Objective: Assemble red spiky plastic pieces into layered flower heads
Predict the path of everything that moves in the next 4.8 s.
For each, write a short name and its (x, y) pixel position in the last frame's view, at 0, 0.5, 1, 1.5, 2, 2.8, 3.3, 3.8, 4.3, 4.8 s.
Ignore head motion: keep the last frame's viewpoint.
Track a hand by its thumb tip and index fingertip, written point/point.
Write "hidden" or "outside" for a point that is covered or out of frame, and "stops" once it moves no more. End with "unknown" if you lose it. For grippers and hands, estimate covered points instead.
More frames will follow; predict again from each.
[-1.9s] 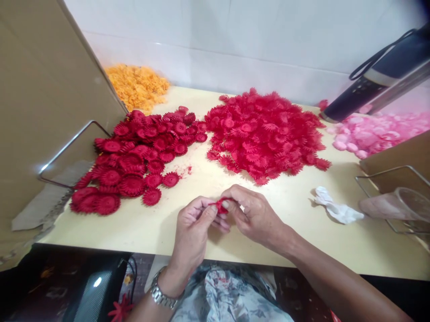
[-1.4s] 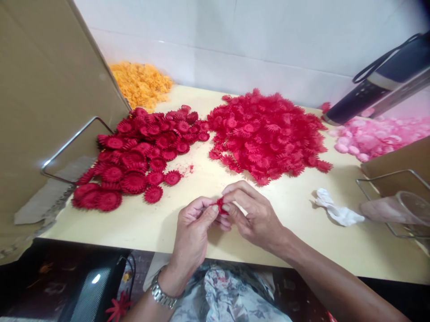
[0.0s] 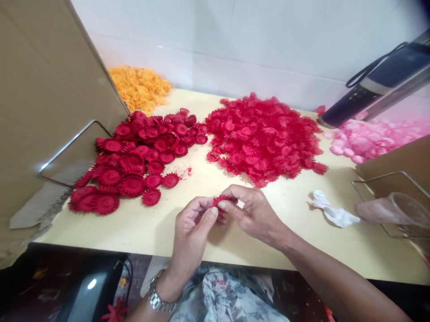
red spiky flower piece stack: (222, 203) (221, 201) (215, 205) (219, 204) (218, 205) (219, 216) (217, 212) (212, 215) (213, 216) (210, 220)
left hand: (218, 209)/(220, 208) (216, 204)/(217, 209) (217, 206)/(217, 213) (219, 208)/(219, 202) (225, 209)/(226, 208) (215, 208)/(218, 225) (217, 207)/(219, 212) (213, 202)/(212, 221) (207, 208)/(210, 225) (209, 203)/(207, 222)
right hand: (219, 202)/(223, 210) (221, 202)/(219, 195) (224, 204)/(217, 209) (222, 203)/(225, 213) (220, 204)/(228, 218) (223, 210)/(223, 216) (255, 144)/(254, 146) (231, 197)/(228, 205) (244, 171)/(245, 180) (233, 188)/(228, 193)

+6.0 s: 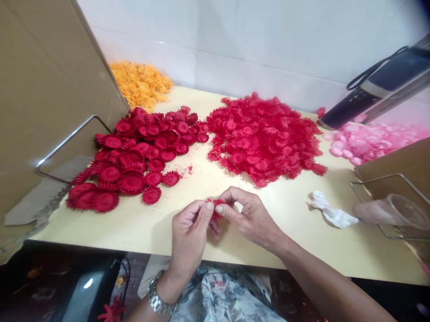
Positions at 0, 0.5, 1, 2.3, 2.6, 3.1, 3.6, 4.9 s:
crumpled white tissue: (332, 213) (332, 213) (323, 201) (203, 232) (247, 222) (229, 198) (227, 216) (205, 178)
left hand: (212, 205)/(217, 215) (204, 205)/(208, 207) (203, 199)/(208, 198) (175, 206)/(182, 206) (160, 212)/(165, 212) (175, 212)/(182, 212) (155, 209)/(162, 209) (169, 182)/(174, 184)
right hand: (215, 211)/(219, 216) (280, 126)/(286, 105) (330, 208)/(319, 202) (214, 235)/(206, 234) (259, 217)/(244, 219) (234, 197)/(225, 200) (236, 214)/(226, 219) (217, 181)/(207, 184)

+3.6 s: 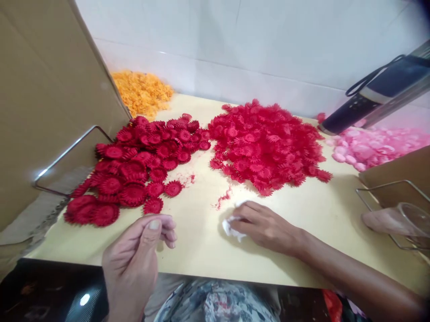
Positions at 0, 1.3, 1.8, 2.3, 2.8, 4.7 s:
crumpled white tissue: (232, 228) (209, 189) (220, 197) (183, 218) (188, 185) (313, 203)
red spiky flower piece stack: (173, 189) (176, 182) (169, 214) (162, 229) (158, 231) (218, 212)
left hand: (158, 224)/(166, 224) (172, 193)/(177, 194) (160, 238)/(174, 225) (153, 249)/(165, 239) (149, 253)/(157, 246) (203, 234)/(215, 228)
right hand: (242, 226)/(231, 230) (221, 190)/(211, 193) (230, 196)/(218, 200) (192, 213)/(192, 218) (199, 186)/(194, 190) (325, 212)/(309, 202)

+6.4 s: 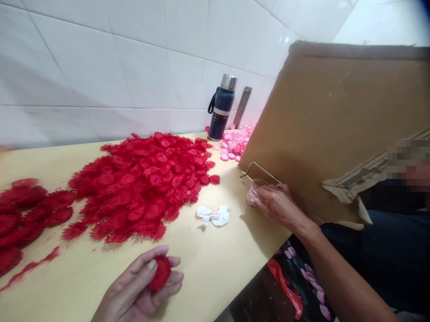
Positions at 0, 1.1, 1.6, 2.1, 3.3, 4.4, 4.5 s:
red spiky flower piece stack: hidden (131, 289) hidden hidden outside outside outside
right hand: (256, 197)/(258, 200) outside outside outside outside outside outside

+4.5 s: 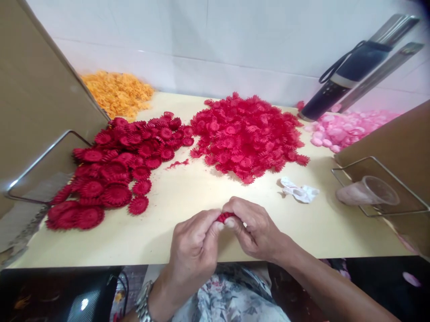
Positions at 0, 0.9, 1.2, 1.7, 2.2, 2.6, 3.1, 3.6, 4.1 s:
red spiky flower piece stack: (225, 217) (222, 208) (223, 208) (221, 212) (220, 213) (228, 221) (229, 224) (227, 231) (227, 224)
left hand: (220, 224)/(230, 219) (217, 209)/(219, 222) (219, 212)/(220, 211) (218, 214)/(224, 224) (223, 209)/(221, 213) (230, 219)/(231, 221) (229, 233)/(230, 239) (225, 240)/(227, 238) (227, 225)/(224, 229)
right hand: (228, 219)/(224, 226) (222, 211)/(227, 224) (225, 209)/(227, 216) (225, 213)/(227, 219) (225, 214)/(229, 225) (223, 235)/(218, 218) (229, 236)/(224, 221) (226, 238)/(220, 234) (225, 230)/(222, 227)

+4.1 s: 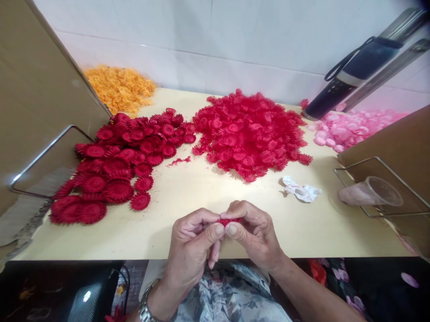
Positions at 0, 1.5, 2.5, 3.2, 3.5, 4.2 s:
red spiky flower piece stack: (228, 222) (228, 217) (229, 223) (226, 226) (227, 222) (243, 222)
left hand: (229, 223)/(225, 227) (224, 215)/(226, 218) (222, 229)/(230, 224) (226, 228)/(229, 227) (226, 224)/(232, 218) (239, 225)/(243, 234)
right hand: (227, 228)/(224, 224) (232, 221)/(219, 208) (234, 232)/(225, 223) (231, 240)/(223, 226) (234, 231)/(228, 229) (255, 223)/(244, 228)

